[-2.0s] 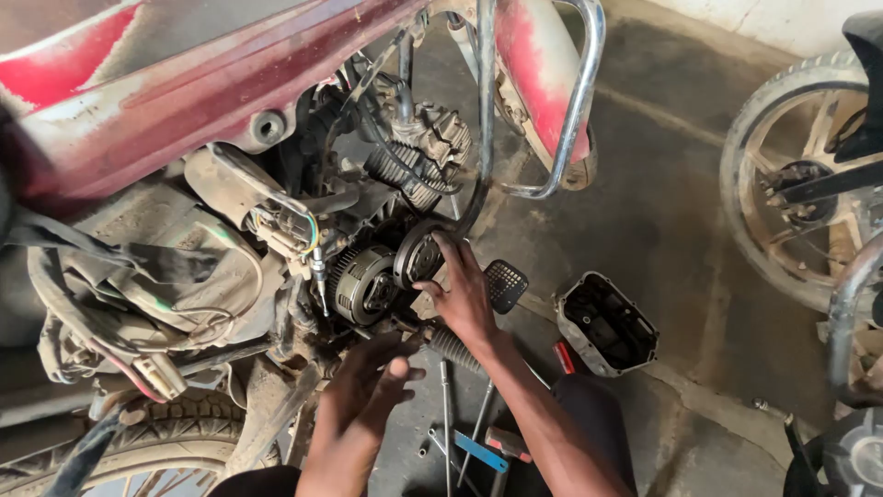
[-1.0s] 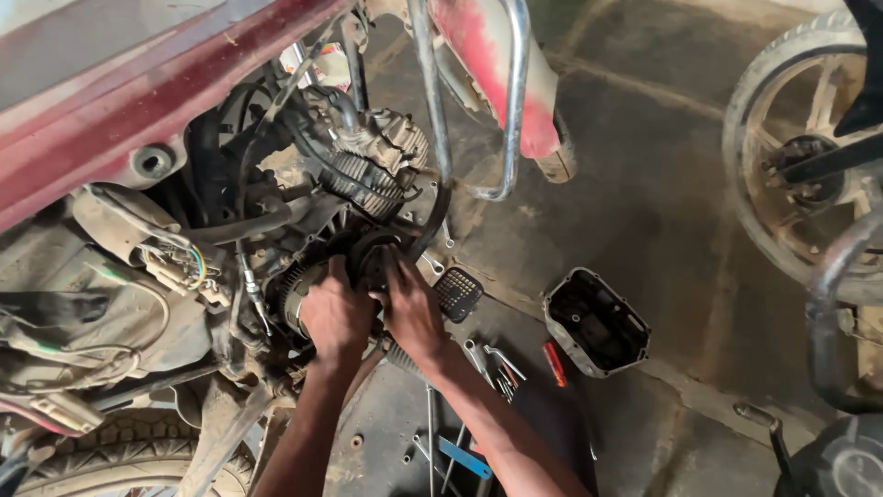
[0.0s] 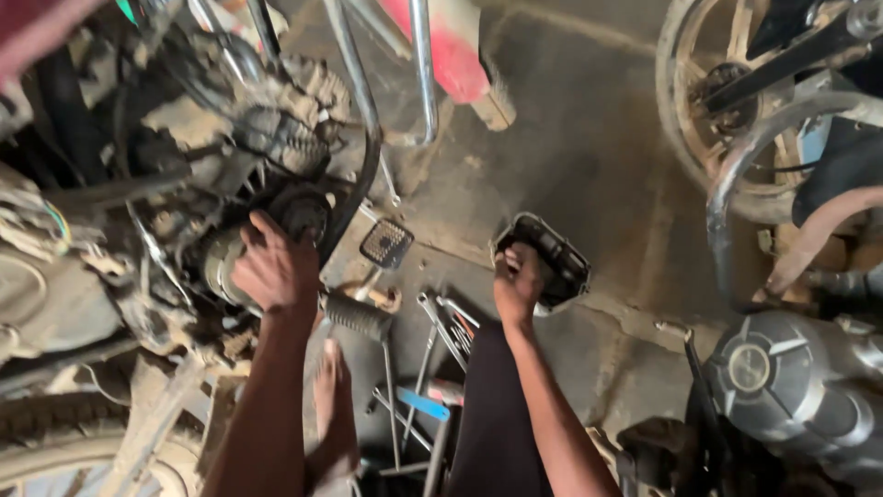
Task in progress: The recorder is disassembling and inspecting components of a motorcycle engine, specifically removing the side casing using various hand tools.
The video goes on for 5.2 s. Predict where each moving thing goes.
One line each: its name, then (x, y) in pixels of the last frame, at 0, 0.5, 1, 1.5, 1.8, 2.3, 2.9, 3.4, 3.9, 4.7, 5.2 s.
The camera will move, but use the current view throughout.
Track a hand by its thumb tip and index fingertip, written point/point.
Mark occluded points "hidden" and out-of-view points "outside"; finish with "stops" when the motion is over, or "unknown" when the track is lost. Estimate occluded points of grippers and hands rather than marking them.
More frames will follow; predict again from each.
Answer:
left hand: (317, 232)/(258, 220) (291, 223)/(260, 200) (313, 211)/(299, 201) (312, 226)/(308, 222) (306, 236)/(302, 237) (300, 237)/(295, 234) (316, 241)/(301, 232) (327, 230)/(298, 223) (319, 232)/(294, 220) (329, 239)/(293, 248) (325, 239)/(294, 240)
right hand: (501, 257)/(511, 247) (447, 320)/(460, 313) (479, 333)/(479, 330) (503, 269)/(507, 270) (558, 261)/(557, 257) (566, 287)/(563, 283) (570, 285)/(569, 281) (400, 223)/(397, 207) (330, 218)/(330, 210) (322, 215)/(316, 201) (318, 216)/(313, 201)

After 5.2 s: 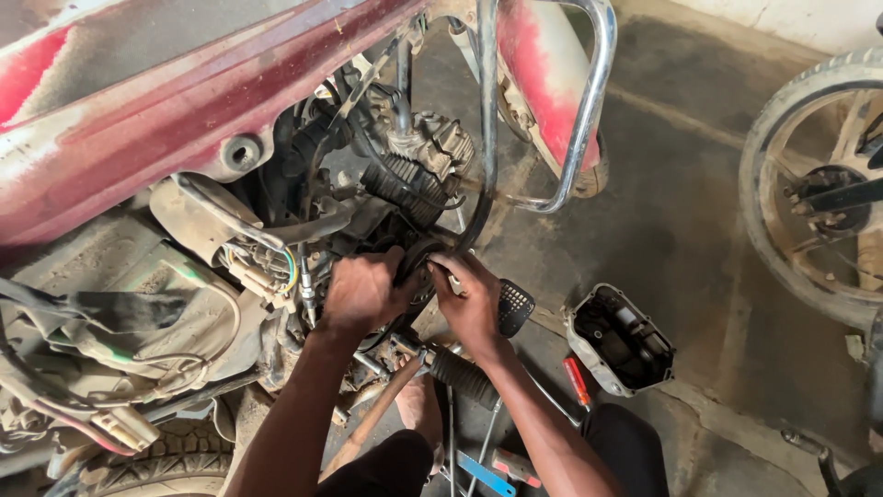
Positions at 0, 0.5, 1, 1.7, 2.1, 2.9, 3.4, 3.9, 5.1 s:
red-handled screwdriver: (585, 400) (585, 400) (585, 400) (585, 400) (585, 400) (585, 400) (585, 400) (581, 385) (590, 435)
left hand: (417, 285)/(385, 282) (417, 283)/(384, 285) (417, 285)/(379, 288) (417, 282)/(386, 278) (416, 285)/(386, 279) (416, 278)/(396, 259) (426, 266)/(389, 253) (422, 258)/(396, 262) (517, 345)/(528, 338)
right hand: (433, 266)/(433, 252) (431, 267)/(432, 253) (431, 264)/(432, 251) (431, 266)/(431, 255) (432, 271)/(431, 252) (531, 301)/(523, 297) (566, 407)/(577, 399) (571, 396)/(586, 380) (585, 406)/(604, 383)

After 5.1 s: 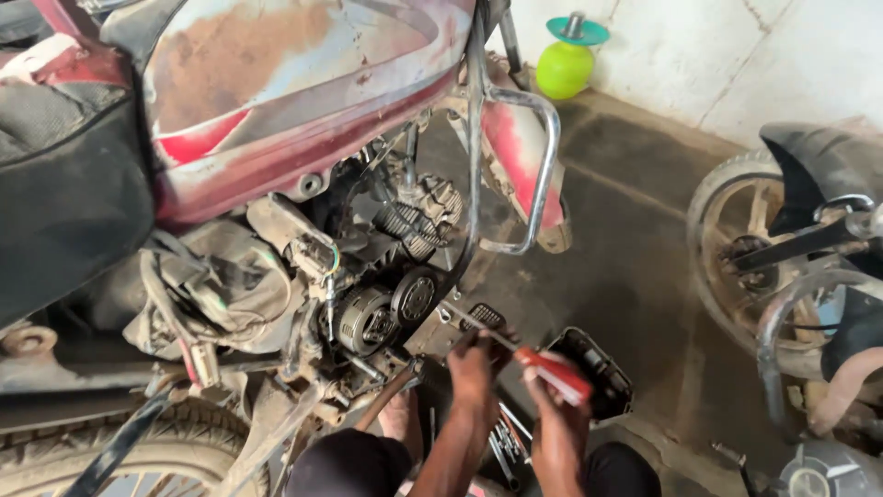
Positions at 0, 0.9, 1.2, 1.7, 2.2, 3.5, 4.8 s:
red-handled screwdriver: (521, 353) (462, 294) (457, 288) (481, 279) (583, 265) (586, 289) (560, 312)
left hand: (488, 331)/(497, 328) (468, 320)/(476, 310) (466, 319)/(475, 310) (475, 317)/(475, 307) (472, 312)/(474, 303) (459, 319)/(456, 311) (425, 300)/(430, 287)
right hand: (537, 374)/(554, 357) (514, 360)/(520, 341) (514, 358)/(521, 339) (544, 335)/(528, 337) (544, 341)/(528, 340) (538, 350)/(539, 334) (492, 330)/(485, 303)

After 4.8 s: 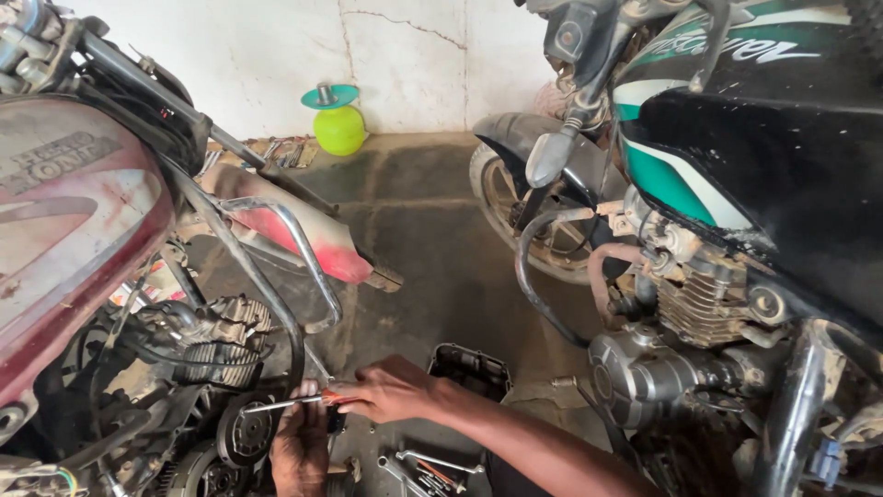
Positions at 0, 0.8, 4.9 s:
right hand: (344, 412)/(325, 391) (336, 421)/(322, 400) (463, 379)/(461, 380)

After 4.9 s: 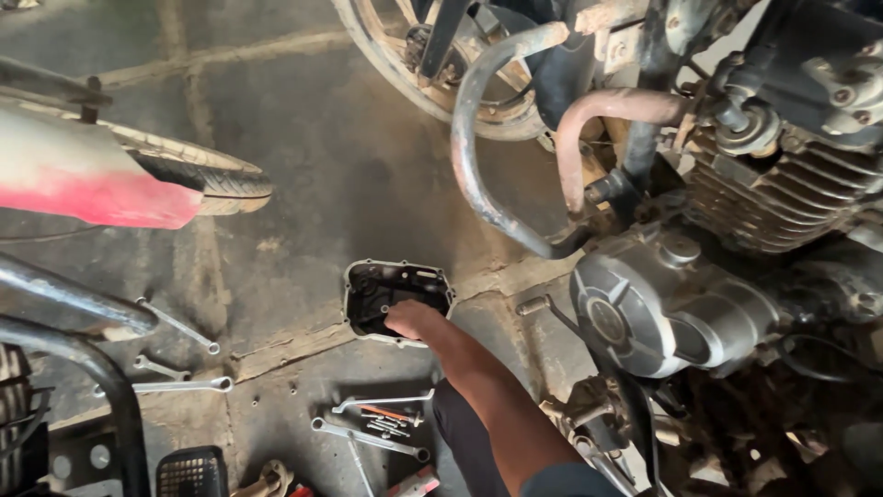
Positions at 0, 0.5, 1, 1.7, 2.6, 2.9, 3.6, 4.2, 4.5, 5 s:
right hand: (401, 327)/(399, 327) (408, 321)/(402, 323) (344, 318)/(340, 313) outside outside outside (130, 470)/(103, 480) (114, 493)/(98, 490) outside/(94, 495) outside

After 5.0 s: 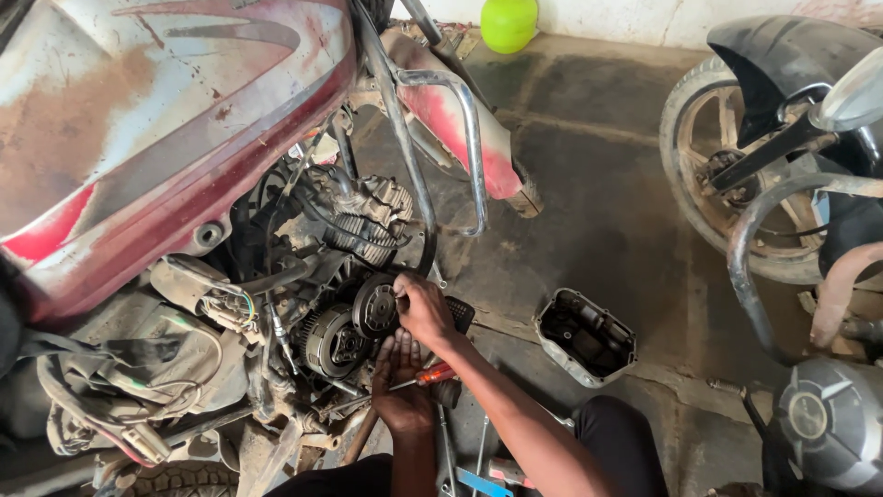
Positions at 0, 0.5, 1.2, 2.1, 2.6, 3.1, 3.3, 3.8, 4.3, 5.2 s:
right hand: (402, 306)/(399, 290) (403, 302)/(403, 290) (406, 316)/(403, 293) (402, 309)/(397, 295) (406, 309)/(402, 290) (393, 341)/(388, 334) (398, 380)/(383, 364) (390, 366)/(386, 356) (388, 324)/(390, 319) (390, 326)/(387, 317)

